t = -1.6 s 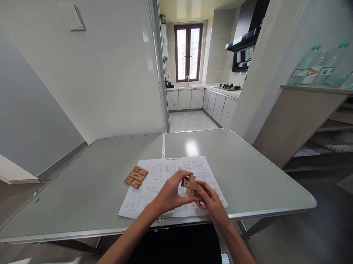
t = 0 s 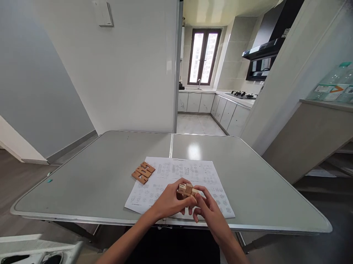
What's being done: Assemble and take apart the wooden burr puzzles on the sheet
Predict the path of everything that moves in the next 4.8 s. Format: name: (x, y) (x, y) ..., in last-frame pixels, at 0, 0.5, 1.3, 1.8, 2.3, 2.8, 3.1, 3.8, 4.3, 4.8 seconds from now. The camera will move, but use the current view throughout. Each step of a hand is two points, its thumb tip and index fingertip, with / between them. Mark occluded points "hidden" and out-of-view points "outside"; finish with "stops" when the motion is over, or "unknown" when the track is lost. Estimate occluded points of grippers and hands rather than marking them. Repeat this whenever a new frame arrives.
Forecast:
light wooden burr puzzle: (186, 191) (181, 200) (141, 201) (133, 203) (135, 201) (137, 200) (138, 202) (133, 192) (132, 184) (132, 184)
light notched wooden puzzle piece: hidden hidden (157, 188) (153, 177) (145, 179) stops
light notched wooden puzzle piece: hidden hidden hidden hidden hidden hidden hidden (166, 182) (161, 180) (155, 179)
left hand: (198, 198)/(194, 192) (184, 194)/(190, 187) (142, 190)/(147, 190) (134, 195)/(139, 194) (135, 196)/(140, 191) (144, 203)/(141, 187) (148, 207)/(142, 190) (141, 194)/(132, 186) (139, 185)/(130, 180) (133, 192)/(122, 183)
right hand: (196, 192)/(190, 190) (183, 208)/(179, 193) (158, 196)/(163, 186) (151, 184)/(158, 178) (148, 184)/(149, 187) (141, 193)/(146, 196) (142, 193)/(145, 195) (167, 172)/(169, 177) unknown

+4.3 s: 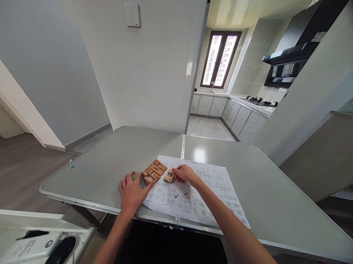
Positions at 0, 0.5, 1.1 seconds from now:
left hand: (152, 180)/(143, 174) (146, 185)/(136, 175) (144, 186)/(136, 176)

